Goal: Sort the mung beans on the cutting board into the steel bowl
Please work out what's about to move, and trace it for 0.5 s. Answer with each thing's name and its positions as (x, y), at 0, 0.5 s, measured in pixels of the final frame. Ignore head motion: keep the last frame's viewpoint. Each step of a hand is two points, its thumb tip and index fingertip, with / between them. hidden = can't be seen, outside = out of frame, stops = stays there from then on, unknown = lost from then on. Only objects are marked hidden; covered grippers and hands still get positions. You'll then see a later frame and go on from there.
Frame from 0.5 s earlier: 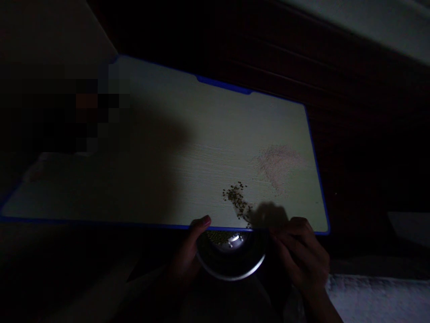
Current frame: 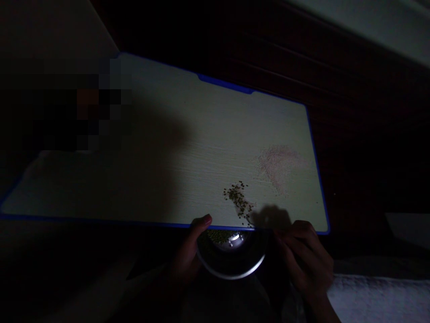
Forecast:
left hand: (213, 232)/(212, 220) (211, 214)/(216, 218)

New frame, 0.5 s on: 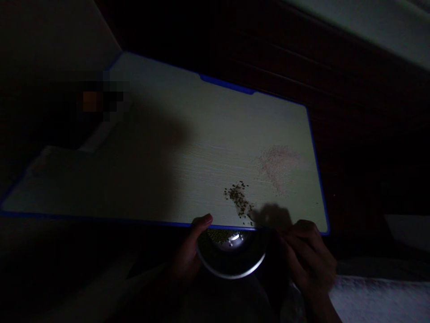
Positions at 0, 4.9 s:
small metal spoon: (270, 228) (261, 224)
right hand: (283, 241)/(279, 236) (271, 234)/(266, 227)

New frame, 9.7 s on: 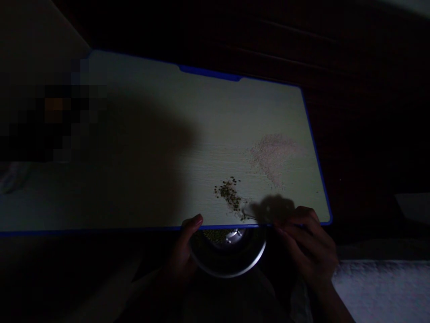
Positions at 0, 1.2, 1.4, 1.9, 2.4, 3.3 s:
small metal spoon: (264, 222) (263, 212) (265, 219) (264, 224) (266, 220) (264, 207)
right hand: (280, 231)/(276, 228) (278, 224)/(272, 217) (281, 229)/(277, 224) (280, 234)/(275, 230) (282, 230)/(278, 224) (279, 219)/(275, 215)

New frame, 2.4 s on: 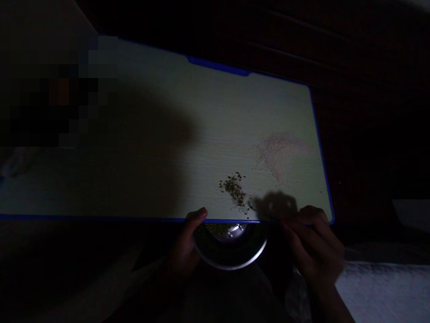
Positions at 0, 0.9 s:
small metal spoon: (270, 215) (269, 203)
left hand: (209, 240)/(204, 214) (202, 227)/(204, 214)
right hand: (286, 226)/(282, 220) (283, 215)/(280, 211)

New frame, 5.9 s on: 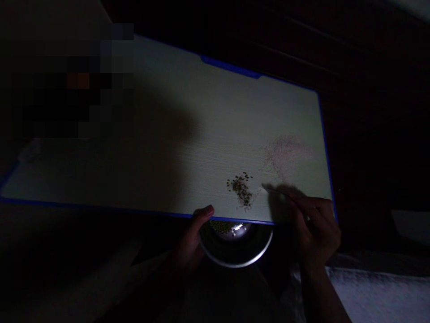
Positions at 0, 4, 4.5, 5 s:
small metal spoon: (280, 196) (282, 193) (273, 194) (270, 219)
right hand: (290, 208)/(290, 203) (294, 204)/(292, 200) (284, 209)/(282, 204) (285, 224)/(280, 221)

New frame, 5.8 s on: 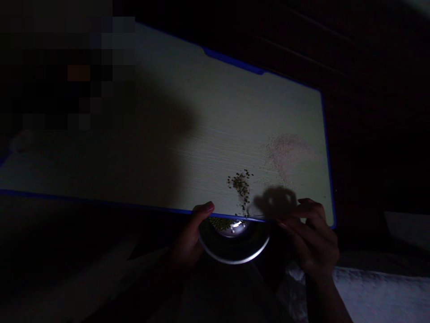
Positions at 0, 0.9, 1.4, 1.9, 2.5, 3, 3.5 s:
small metal spoon: (267, 217) (273, 207) (270, 218) (269, 222) (259, 219) (249, 218) (259, 217)
right hand: (286, 225)/(279, 222) (288, 217)/(286, 215) (285, 226)/(281, 222) (288, 229)/(282, 227) (279, 229)/(272, 227) (265, 229)/(258, 225) (270, 230)/(267, 224)

